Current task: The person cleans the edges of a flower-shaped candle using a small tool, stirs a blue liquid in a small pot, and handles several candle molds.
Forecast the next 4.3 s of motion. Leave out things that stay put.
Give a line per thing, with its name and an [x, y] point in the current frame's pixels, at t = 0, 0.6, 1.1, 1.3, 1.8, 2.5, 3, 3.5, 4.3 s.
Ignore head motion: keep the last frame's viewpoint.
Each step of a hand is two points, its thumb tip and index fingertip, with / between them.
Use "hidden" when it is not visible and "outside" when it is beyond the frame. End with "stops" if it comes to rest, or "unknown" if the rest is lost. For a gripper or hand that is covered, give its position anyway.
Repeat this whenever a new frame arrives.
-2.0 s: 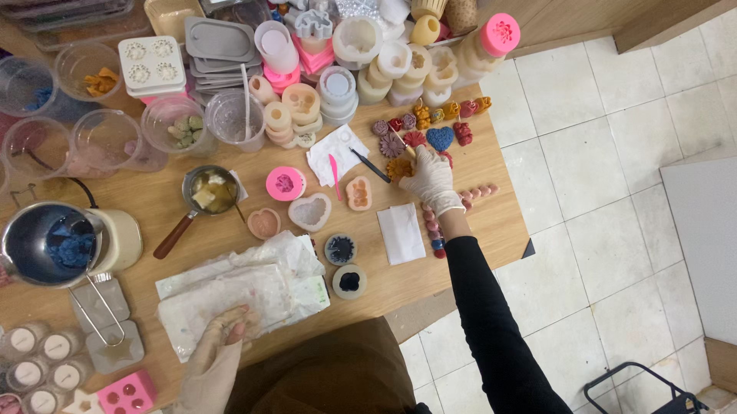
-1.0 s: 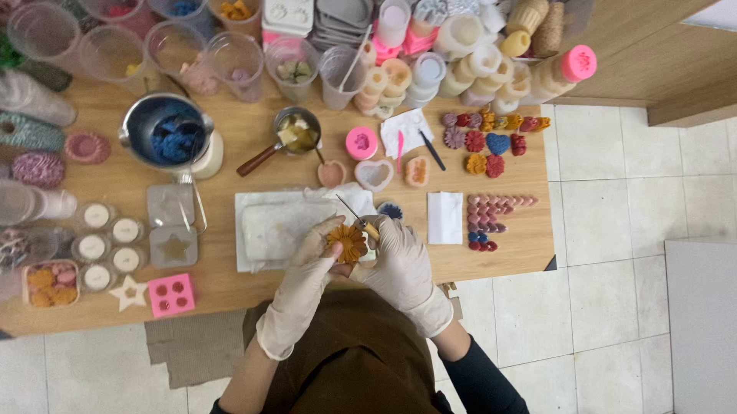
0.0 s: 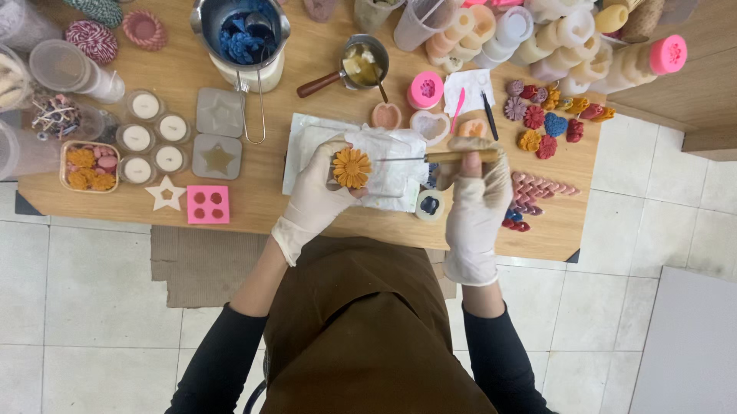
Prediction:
orange daisy-shaped candle: [351, 168] [378, 186] [382, 188] [383, 189] [384, 190] [387, 192] [389, 193] stops
wooden-handled metal awl: [435, 158] [437, 206] [439, 209] [439, 208] [435, 207] [435, 205] stops
left hand: [367, 191]/[350, 143] [387, 211]/[377, 154] [392, 214]/[381, 155] [393, 213]/[384, 156] [393, 216]/[384, 156] [394, 218]/[386, 158] [398, 220]/[388, 160] stops
right hand: [469, 156]/[457, 149] [443, 221]/[453, 205] [444, 219]/[454, 205] [444, 218]/[454, 206] [440, 214]/[451, 203] [440, 210]/[452, 202] [438, 205]/[448, 198] [439, 201]/[448, 196] [442, 198]/[448, 197]

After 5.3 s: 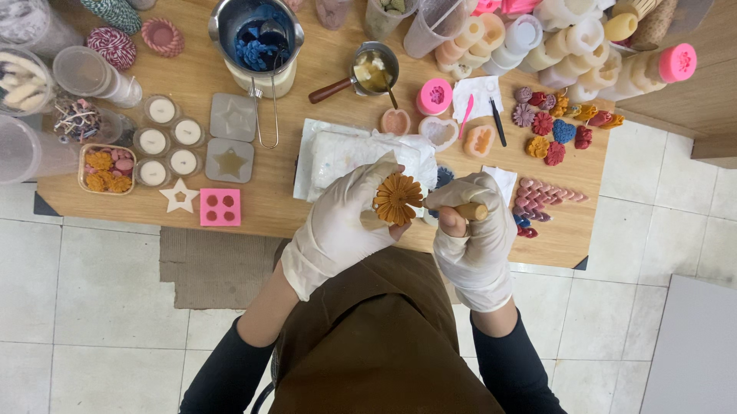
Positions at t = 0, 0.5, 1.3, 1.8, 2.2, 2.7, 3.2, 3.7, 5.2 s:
orange daisy-shaped candle: [397, 199] [397, 199] [398, 200] [398, 201] [399, 200] [397, 200] [405, 200] [398, 186] [403, 68]
wooden-handled metal awl: [442, 206] [442, 207] [443, 205] [445, 204] [442, 206] [444, 204] [447, 216] [480, 204] [477, 164]
left hand: [403, 225]/[397, 165] [403, 226]/[397, 164] [402, 228]/[397, 165] [402, 227]/[399, 165] [402, 226]/[399, 163] [404, 226]/[398, 163] [407, 230]/[410, 166] [403, 215]/[401, 152] [372, 79]/[411, 63]
right hand: [443, 202]/[447, 197] [442, 201]/[447, 196] [443, 203]/[448, 193] [445, 202]/[454, 193] [440, 204]/[447, 197] [442, 199]/[447, 196] [442, 211]/[450, 206] [494, 212]/[492, 197] [499, 186]/[480, 173]

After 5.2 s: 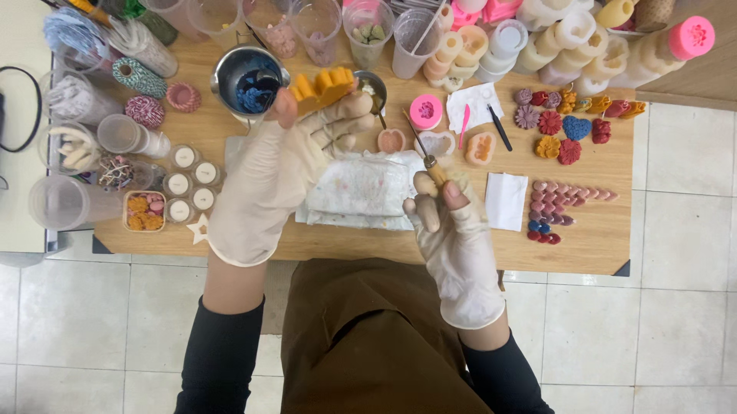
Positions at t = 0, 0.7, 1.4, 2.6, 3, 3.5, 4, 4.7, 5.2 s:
orange daisy-shaped candle: [321, 91] [347, 66] [356, 67] [329, 50] outside outside outside outside outside
wooden-handled metal awl: [432, 164] [431, 151] [430, 148] [430, 135] [433, 87] outside outside outside outside
left hand: [278, 106]/[343, 85] [276, 40]/[401, 63] [284, 36]/[410, 61] [266, 34]/[381, 50] outside outside outside outside outside
right hand: [455, 182]/[439, 173] [448, 186]/[463, 169] [447, 181]/[463, 166] [458, 154]/[457, 143] [455, 103]/[455, 89] [383, 9]/outside [362, 8]/outside [355, 4]/outside outside

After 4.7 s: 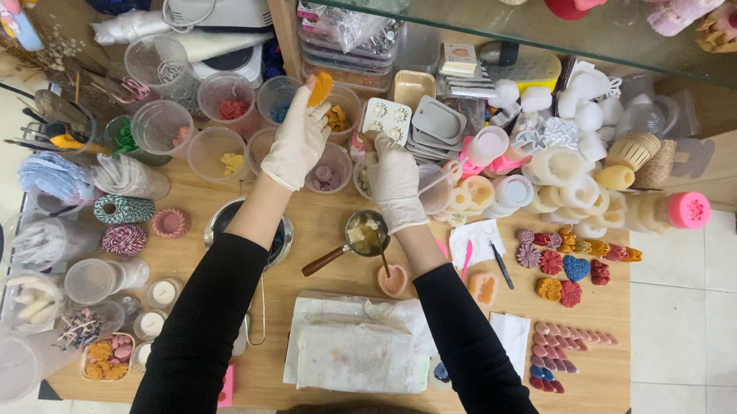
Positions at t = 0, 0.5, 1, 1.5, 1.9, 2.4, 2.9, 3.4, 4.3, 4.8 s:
orange daisy-shaped candle: [319, 89] [311, 88] [324, 158] outside outside outside outside outside outside outside
wooden-handled metal awl: [371, 140] [385, 139] [461, 237] outside outside outside outside outside outside outside
left hand: [306, 82]/[319, 94] [296, 90]/[314, 85] [266, 142]/[378, 154] outside outside outside outside outside outside outside
right hand: [372, 150]/[369, 138] [400, 145]/[390, 140] [487, 251]/[454, 248] outside outside outside outside outside outside outside/[516, 394]

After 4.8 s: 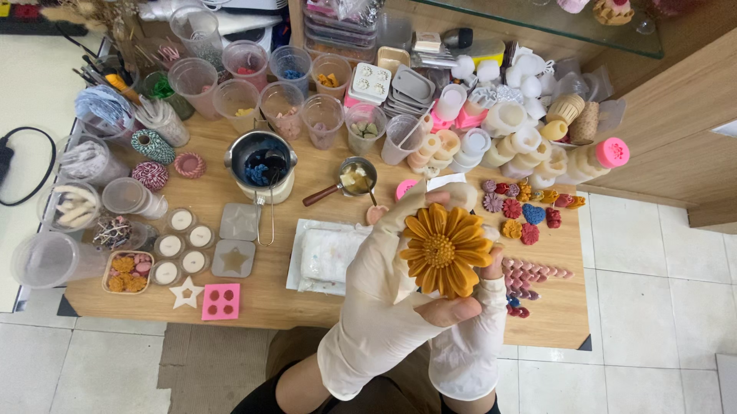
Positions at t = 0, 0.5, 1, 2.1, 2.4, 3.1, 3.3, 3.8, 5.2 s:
orange daisy-shaped candle: [444, 250] [378, 195] [381, 196] [399, 207] [406, 207] [403, 204] [398, 202] [376, 198] [398, 207]
wooden-handled metal awl: [477, 253] [487, 250] [484, 285] [468, 272] [469, 264] [461, 256] [464, 258] [511, 265] [479, 281]
left hand: [478, 315]/[434, 196] [327, 198]/[421, 180] [326, 190]/[439, 187] [359, 213]/[432, 198] [385, 237]/[421, 190] [380, 231]/[422, 189] [377, 228]/[420, 187] [395, 220]/[379, 173] [406, 229]/[370, 182]
right hand: [501, 254]/[462, 225] [523, 274]/[506, 247] [516, 338]/[525, 307] [485, 314]/[498, 290] [497, 309]/[513, 278] [482, 294]/[497, 273] [491, 297]/[504, 275] [549, 301]/[544, 279] [495, 321]/[496, 293]

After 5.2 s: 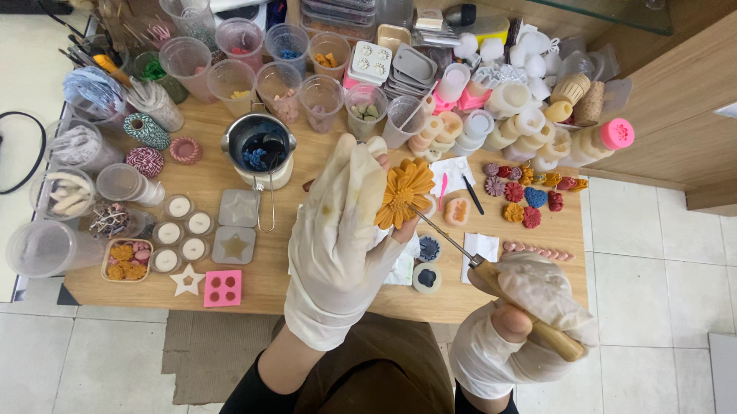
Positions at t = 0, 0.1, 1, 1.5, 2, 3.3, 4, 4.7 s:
orange daisy-shaped candle: [403, 193] [404, 194] [420, 201] [403, 199] [401, 201] [366, 220] [363, 234] [365, 234]
wooden-handled metal awl: [486, 270] [483, 270] [466, 247] [501, 267] [515, 289] [527, 220] [477, 206] [464, 206]
left hand: [410, 215]/[374, 166] [410, 216]/[373, 164] [417, 222]/[387, 164] [417, 215]/[375, 159] [427, 227]/[369, 152] [380, 238]/[361, 201] [373, 250]/[357, 218] [377, 250]/[358, 217]
right hand: [503, 312]/[502, 282] [500, 308]/[500, 281] [476, 279]/[499, 259] [529, 305]/[533, 271] [554, 339]/[551, 299] [522, 230]/[541, 224] [470, 213]/[473, 203] [464, 208]/[469, 202]

